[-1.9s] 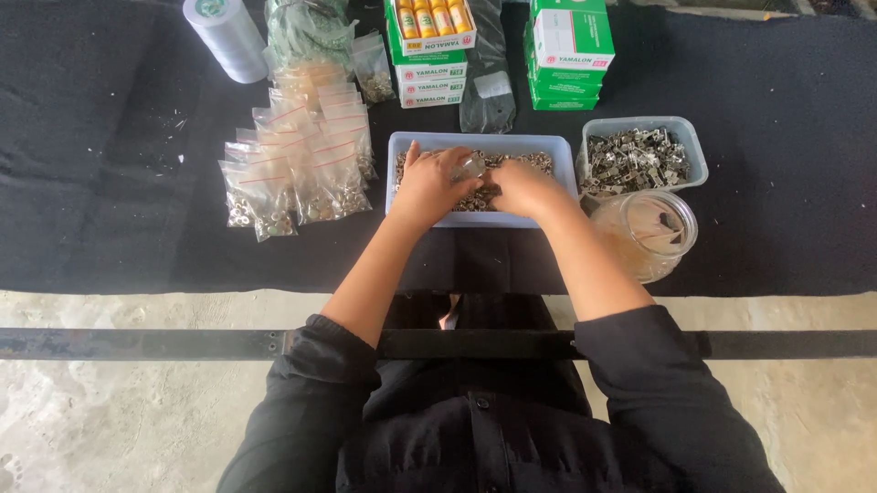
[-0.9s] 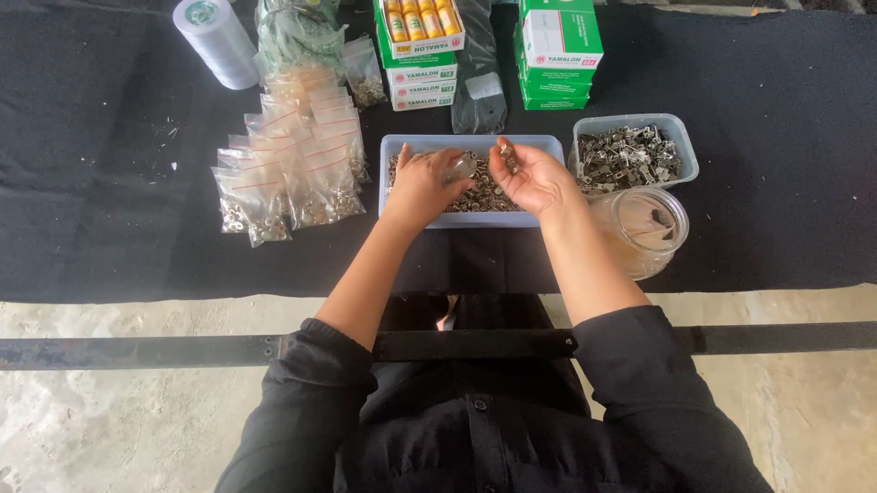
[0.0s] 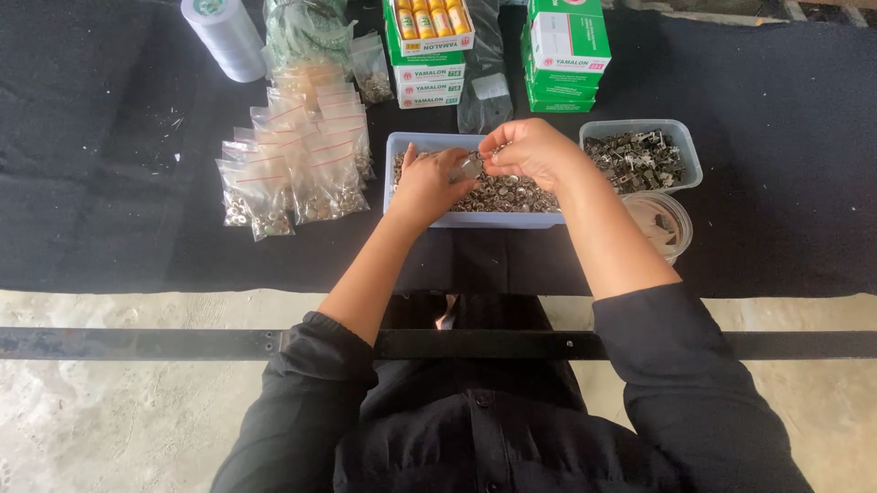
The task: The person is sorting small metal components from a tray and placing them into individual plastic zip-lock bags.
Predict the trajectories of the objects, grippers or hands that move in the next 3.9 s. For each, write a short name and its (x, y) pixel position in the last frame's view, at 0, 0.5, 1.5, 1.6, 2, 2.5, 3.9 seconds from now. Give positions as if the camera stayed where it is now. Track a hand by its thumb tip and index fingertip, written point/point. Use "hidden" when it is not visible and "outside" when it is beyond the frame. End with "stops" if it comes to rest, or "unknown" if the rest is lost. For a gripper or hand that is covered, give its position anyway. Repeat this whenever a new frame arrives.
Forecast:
small clear zip-lock bag: (467, 167) (464, 168) (465, 168) (465, 167) (464, 168) (464, 168) (450, 144)
left hand: (477, 187)/(465, 156) (475, 187)/(465, 157) (475, 185)/(465, 156) (476, 186)/(466, 156) (478, 185)/(464, 155) (477, 185)/(463, 156) (468, 155)/(461, 139)
right hand: (492, 162)/(483, 146) (481, 161)/(473, 146) (486, 164)/(474, 147) (485, 164)/(473, 147) (485, 163)/(472, 148) (484, 156)/(470, 143) (508, 171)/(490, 143)

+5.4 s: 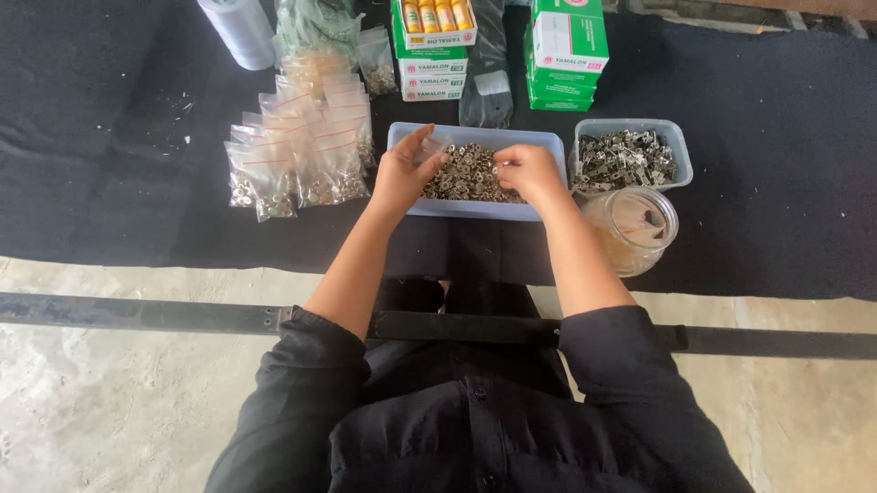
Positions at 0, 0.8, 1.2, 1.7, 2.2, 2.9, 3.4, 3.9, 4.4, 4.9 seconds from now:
small clear zip-lock bag: (433, 149) (435, 155) (437, 139) (456, 155) (461, 157) (460, 157) (461, 157) (460, 156) (458, 153) (465, 171)
left hand: (447, 159)/(432, 128) (450, 166)/(437, 135) (450, 155)/(439, 126) (471, 171)/(463, 132) (470, 179)/(465, 136) (468, 176)/(462, 139) (466, 178)/(462, 139) (468, 177)/(463, 140) (469, 172)/(464, 138) (447, 134)/(459, 115)
right hand: (501, 172)/(495, 156) (509, 173)/(503, 155) (505, 173)/(499, 158) (504, 157)/(499, 142) (493, 150)/(487, 135) (475, 142)/(469, 130) (479, 137)/(468, 121) (478, 137)/(468, 124) (491, 137)/(477, 124) (484, 133)/(472, 134)

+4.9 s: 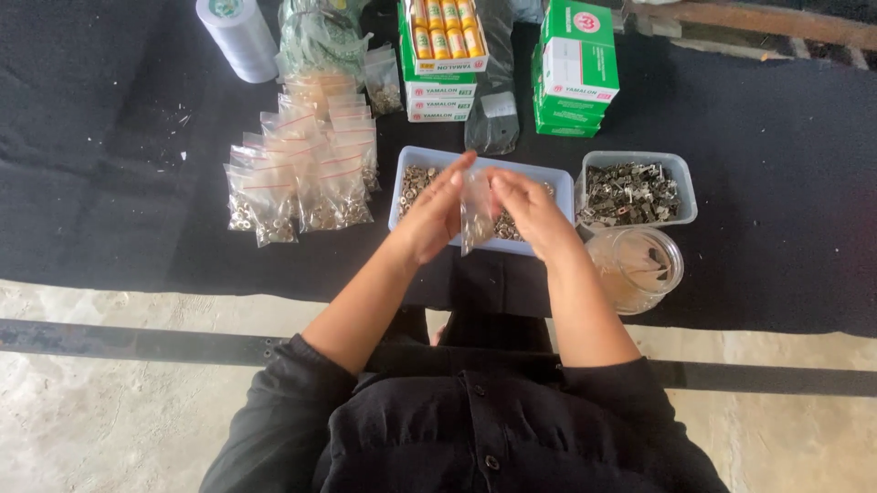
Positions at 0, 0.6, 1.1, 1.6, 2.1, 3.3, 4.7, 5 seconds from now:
small clear zip-lock bag: (476, 212) (485, 228) (477, 261) (453, 294) (435, 296) (299, 211) (299, 221) (299, 221)
left hand: (459, 178)/(470, 154) (505, 259)/(506, 244) (490, 292)/(496, 273) (431, 267)/(447, 273) (435, 291)/(445, 285) (305, 209)/(311, 195) (437, 317)/(430, 271) (434, 317)/(428, 273)
right hand: (496, 177)/(482, 175) (502, 208)/(502, 209) (500, 238)/(492, 246) (473, 277)/(471, 286) (445, 304)/(447, 300) (469, 323)/(463, 317) (691, 269)/(664, 270) (676, 260)/(658, 285)

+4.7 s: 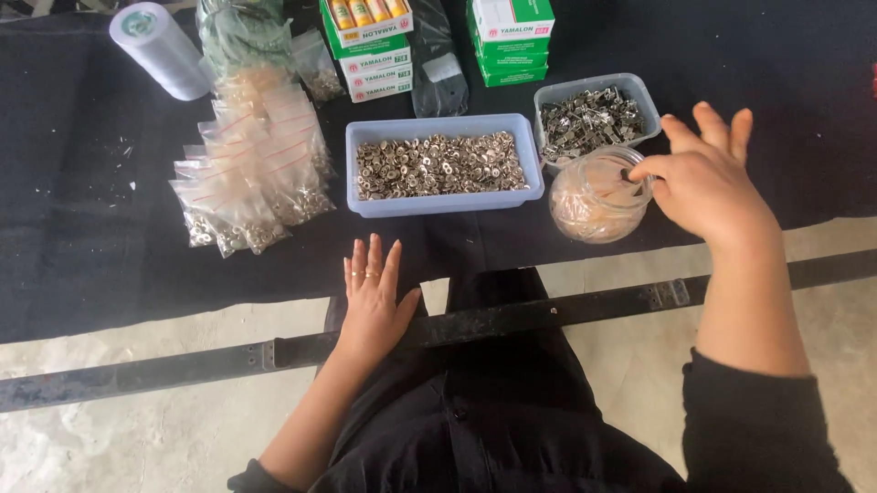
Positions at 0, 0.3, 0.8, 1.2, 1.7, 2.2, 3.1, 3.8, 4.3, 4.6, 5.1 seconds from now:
small clear zip-lock bag: hidden (615, 179) (630, 156) (433, 272) (426, 284) (418, 286) (436, 312) hidden hidden hidden (424, 345)
left hand: (416, 291)/(397, 245) (413, 291)/(395, 246) (426, 293)/(413, 249) (417, 263)/(448, 247) (405, 260)/(429, 251) (393, 273)/(432, 251) (453, 314)/(448, 288) (453, 317)/(457, 294) (447, 360)/(471, 329) (449, 380)/(469, 336) (431, 357)/(451, 330)
right hand: (658, 179)/(632, 188) (642, 174)/(631, 206) (672, 154)/(667, 159) (451, 310)/(449, 307) (454, 295)/(455, 287) (445, 297)/(440, 295) (449, 311)/(440, 301) (457, 325)/(447, 315) (447, 373)/(448, 366) (434, 389)/(473, 385) (456, 335)/(436, 326)

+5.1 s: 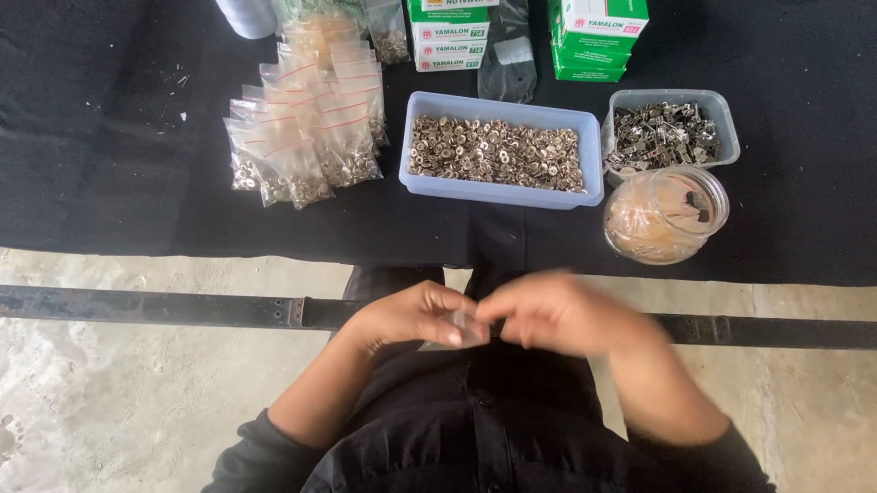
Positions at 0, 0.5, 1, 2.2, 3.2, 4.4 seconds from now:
small clear zip-lock bag: (459, 330) (447, 320) (409, 215) (478, 131) stops
left hand: (466, 344)/(487, 320) (444, 316)/(474, 293) (409, 198)/(418, 164) (496, 148)/(486, 108) (493, 155)/(483, 117) (492, 155)/(490, 119)
right hand: (504, 328)/(480, 314) (489, 166)/(499, 145) (484, 168)/(486, 162) (528, 119)/(522, 120) (520, 140)/(523, 124) (507, 131)/(507, 113)

